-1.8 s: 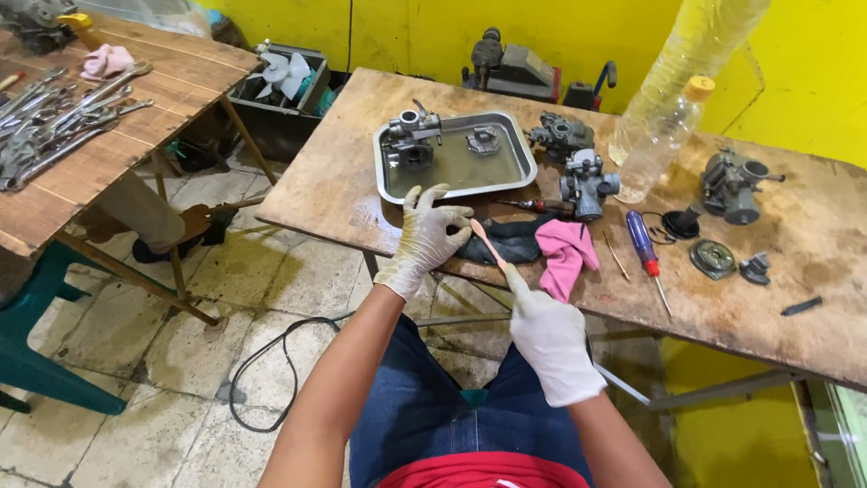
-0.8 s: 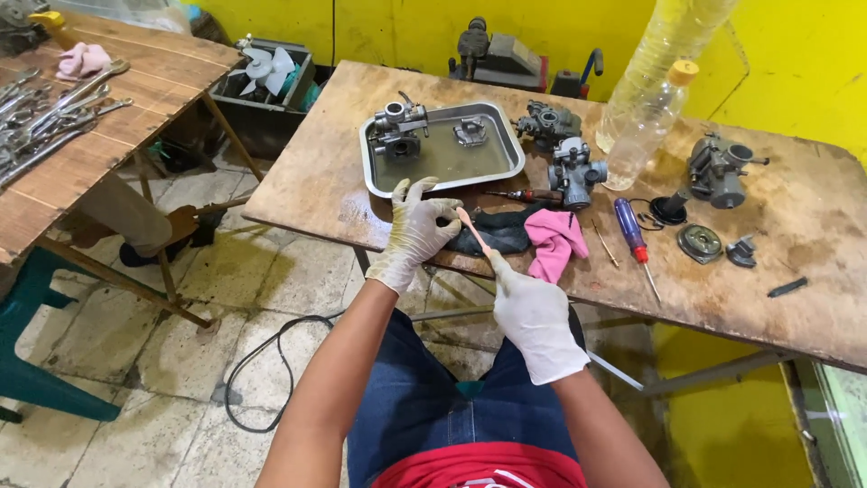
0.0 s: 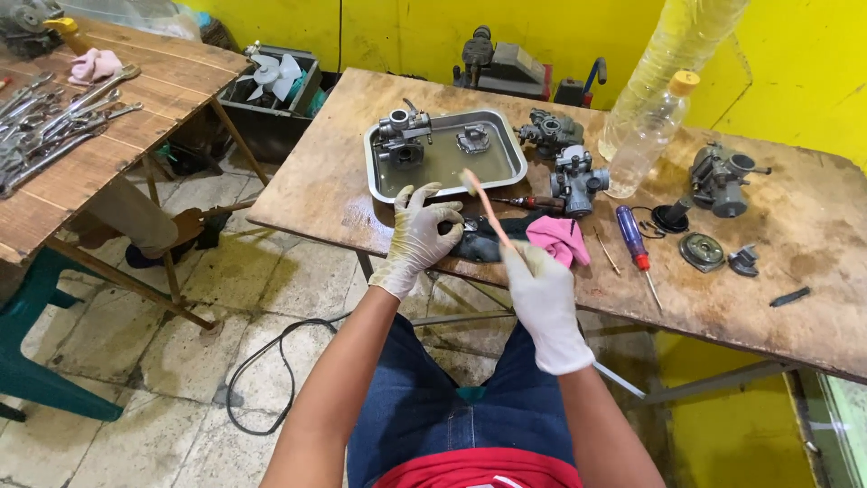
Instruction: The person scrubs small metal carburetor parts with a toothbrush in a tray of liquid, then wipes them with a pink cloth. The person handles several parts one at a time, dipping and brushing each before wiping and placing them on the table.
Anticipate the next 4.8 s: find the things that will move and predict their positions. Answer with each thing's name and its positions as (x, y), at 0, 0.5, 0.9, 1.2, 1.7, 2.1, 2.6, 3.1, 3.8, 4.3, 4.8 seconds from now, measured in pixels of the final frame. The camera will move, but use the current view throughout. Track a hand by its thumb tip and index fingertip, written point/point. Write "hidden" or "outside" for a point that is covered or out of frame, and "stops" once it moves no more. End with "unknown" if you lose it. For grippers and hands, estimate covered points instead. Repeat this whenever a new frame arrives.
pink toothbrush: (493, 220) (478, 194) (482, 209) (508, 228) (491, 249) (491, 249) (507, 252) (483, 244) (509, 256) (495, 252) (488, 256)
small flat metal carburetor part: (469, 225) (470, 231) (478, 228) (483, 229) (485, 232) (487, 230) (480, 228) (482, 225) (475, 228) (471, 230) (467, 234)
left hand: (458, 228)/(461, 224) (453, 227)/(463, 222) (466, 237)/(467, 214) (472, 239)/(475, 211) (469, 227)/(472, 217) (469, 227)/(471, 217) (471, 226)/(469, 219) (467, 229)/(468, 220) (466, 230)/(468, 222) stops
right hand: (498, 260)/(502, 244) (485, 221)/(489, 219) (493, 235)/(499, 227) (512, 263)/(516, 236) (510, 296)/(503, 268) (510, 296)/(500, 261) (524, 298)/(520, 267) (502, 288)/(492, 254) (526, 302)/(524, 271) (514, 295)/(513, 269) (510, 304)/(505, 274)

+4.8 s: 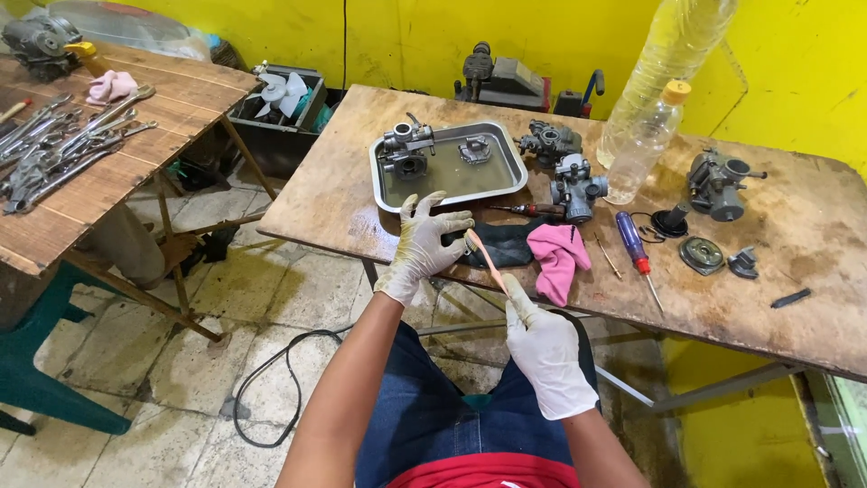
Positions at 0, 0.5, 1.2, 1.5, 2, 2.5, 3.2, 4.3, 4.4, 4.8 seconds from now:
small flat metal carburetor part: (470, 243) (470, 238) (471, 240) (473, 241) (478, 241) (479, 243) (486, 240) (479, 238) (482, 239) (487, 238)
left hand: (464, 242)/(473, 226) (469, 247)/(476, 226) (469, 252)/(472, 227) (469, 251)/(475, 231) (466, 249)/(474, 240) (481, 260)/(478, 235) (479, 248)/(477, 236) (476, 240)/(476, 235) stops

